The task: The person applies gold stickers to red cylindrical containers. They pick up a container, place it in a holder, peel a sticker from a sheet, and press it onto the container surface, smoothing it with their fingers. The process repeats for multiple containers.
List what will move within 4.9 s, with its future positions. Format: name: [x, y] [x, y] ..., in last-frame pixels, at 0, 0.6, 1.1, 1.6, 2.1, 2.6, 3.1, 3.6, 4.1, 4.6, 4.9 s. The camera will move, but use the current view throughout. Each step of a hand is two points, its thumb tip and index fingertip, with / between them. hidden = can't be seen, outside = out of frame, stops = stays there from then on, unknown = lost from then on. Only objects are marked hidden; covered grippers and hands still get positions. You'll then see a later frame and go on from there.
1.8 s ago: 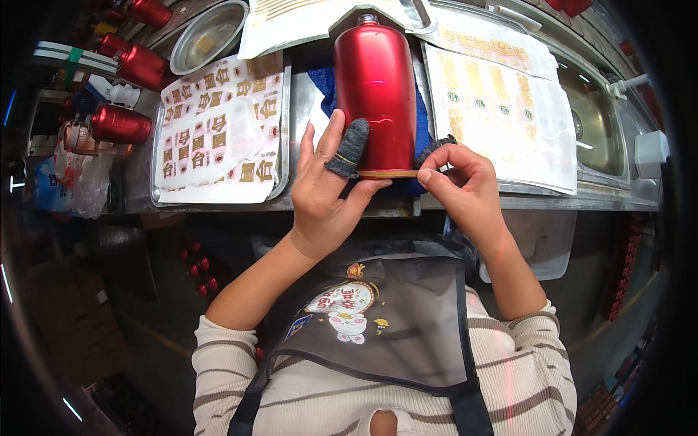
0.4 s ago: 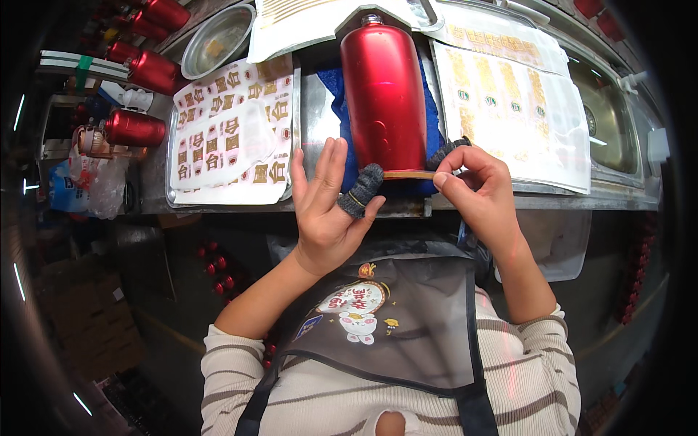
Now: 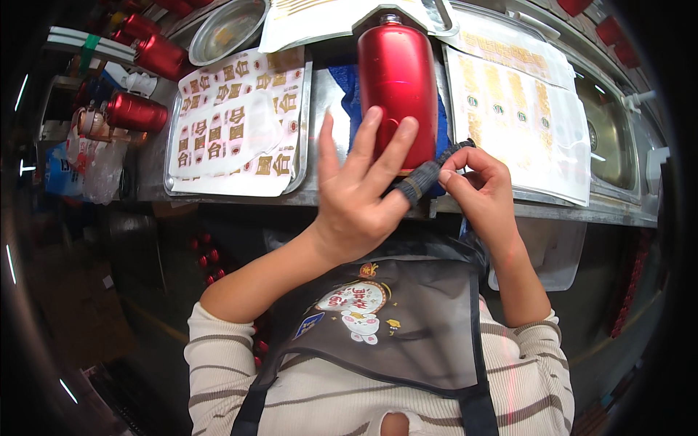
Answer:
red metallic bottle: [397, 94] [397, 97] [396, 97] [389, 97] [393, 98] [394, 100] [394, 98] [390, 99] [382, 98] [394, 100] [388, 99]
thin gold strip sticker: [407, 171] [399, 172] [396, 172] [394, 172] [403, 174] [396, 176] [404, 173] [400, 174] [389, 172] stops
dark blue squeegee: [464, 227] hidden hidden [424, 236] [419, 231] [414, 226] [410, 226] [407, 226] hidden hidden hidden
left hand: [402, 186]/[408, 173] [377, 208]/[366, 179] [381, 202]/[380, 177] [388, 175]/[371, 116] [371, 168]/[361, 125] [373, 180]/[354, 131] [372, 208]/[367, 180] [375, 204]/[379, 177] [379, 182]/[380, 137] [381, 173]/[376, 110] [374, 171]/[353, 104]
right hand: [441, 175]/[443, 176] [389, 181]/[437, 154] [401, 169]/[436, 153] [427, 180]/[432, 158] [388, 175]/[428, 140] [411, 173]/[430, 144] [392, 172]/[428, 136] [415, 167]/[425, 139] [429, 202]/[422, 183] [421, 222]/[412, 204] [386, 226]/[379, 212]

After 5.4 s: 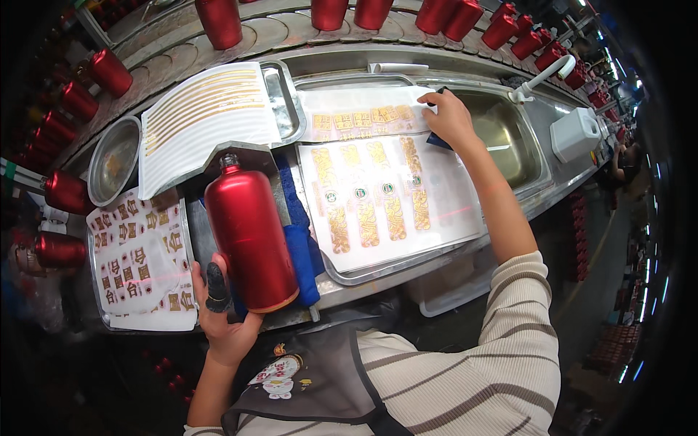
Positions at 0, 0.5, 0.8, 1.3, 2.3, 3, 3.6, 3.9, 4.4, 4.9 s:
red metallic bottle: [251, 238] [249, 243] [251, 243] [254, 239] [263, 228] [257, 233] stops
thin gold strip sticker: [275, 305] [276, 312] [277, 313] [279, 312] [285, 294] [277, 301] [277, 306] stops
gold square-seal sticker: [404, 116] [404, 116] [384, 115] [397, 111] [207, 294] [214, 248] [217, 245] stops
dark blue squeegee: [438, 141] [429, 132] [422, 131] [442, 132] [358, 268] [329, 219] [332, 233] [333, 240] [334, 249] [250, 198]
left hand: [259, 298]/[215, 259] [261, 303]/[213, 262] [261, 304]/[217, 262] [265, 304]/[223, 262] [282, 291]/[230, 237] [249, 236]/[231, 208] [250, 242]/[229, 205] [244, 241]/[228, 205] [244, 243]/[229, 209] [259, 255]/[231, 210]
right hand: [425, 112]/[420, 102] [405, 107]/[398, 96] [398, 110]/[396, 103] [412, 105]/[414, 103] [288, 226]/[278, 201] [257, 196]/[243, 182] [264, 241]/[285, 180] [265, 239]/[283, 178] [295, 189]/[300, 169] [256, 198]/[245, 181]

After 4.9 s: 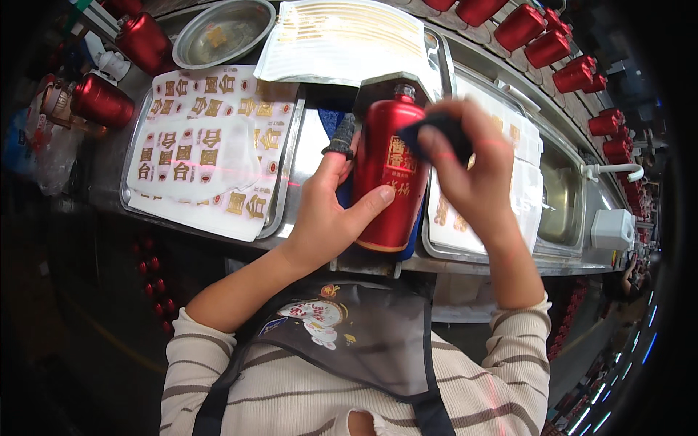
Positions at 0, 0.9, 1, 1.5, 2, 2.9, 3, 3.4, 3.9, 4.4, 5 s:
red metallic bottle: [392, 172] [390, 172] [391, 173] [393, 172] [389, 172] [397, 187] [396, 187] [386, 177] [386, 170] stops
large gold two-character sticker: [216, 37] [216, 37] [216, 37] [216, 37] [216, 37] [216, 37] [218, 36] [244, 14] [410, 175] [391, 159] [399, 162]
dark blue squeegee: [428, 138] [455, 126] [408, 210] [411, 193] [437, 204] [446, 214] [444, 214] [441, 232] [426, 225] [430, 212] [436, 194]
left hand: [389, 191]/[365, 136] [343, 169]/[365, 145] [343, 169]/[363, 152] [391, 246]/[369, 163] [393, 238]/[394, 162] [211, 28]/[197, 25] [218, 26]/[200, 25] [229, 28]/[211, 27] [398, 146]/[386, 102] [378, 117]/[375, 82] [390, 180]/[374, 139]
right hand: [429, 141]/[435, 123] [423, 184]/[427, 167] [419, 193]/[419, 183] [428, 196]/[427, 182] [418, 196]/[428, 158] [445, 192]/[445, 165] [442, 193]/[442, 166] [409, 231]/[432, 167] [393, 240]/[427, 160] [401, 182]/[424, 136] [399, 179]/[412, 121]

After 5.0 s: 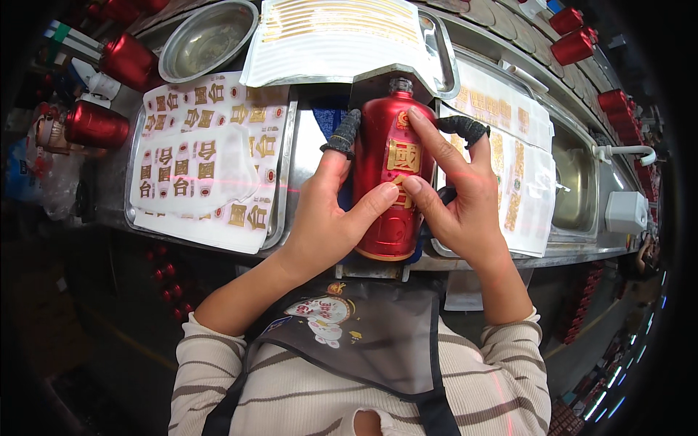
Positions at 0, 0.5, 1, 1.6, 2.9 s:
dark blue squeegee: [445, 196] [443, 195] [450, 196] [452, 193] [445, 213]
left hand: [393, 184]/[374, 139] [394, 188]/[373, 143] [399, 185]/[375, 137] [392, 169]/[365, 124] [395, 124]/[359, 116]
right hand: [405, 182]/[413, 117] [401, 182]/[412, 115] [411, 181]/[413, 123] [416, 172]/[431, 111] [430, 149]/[435, 116]

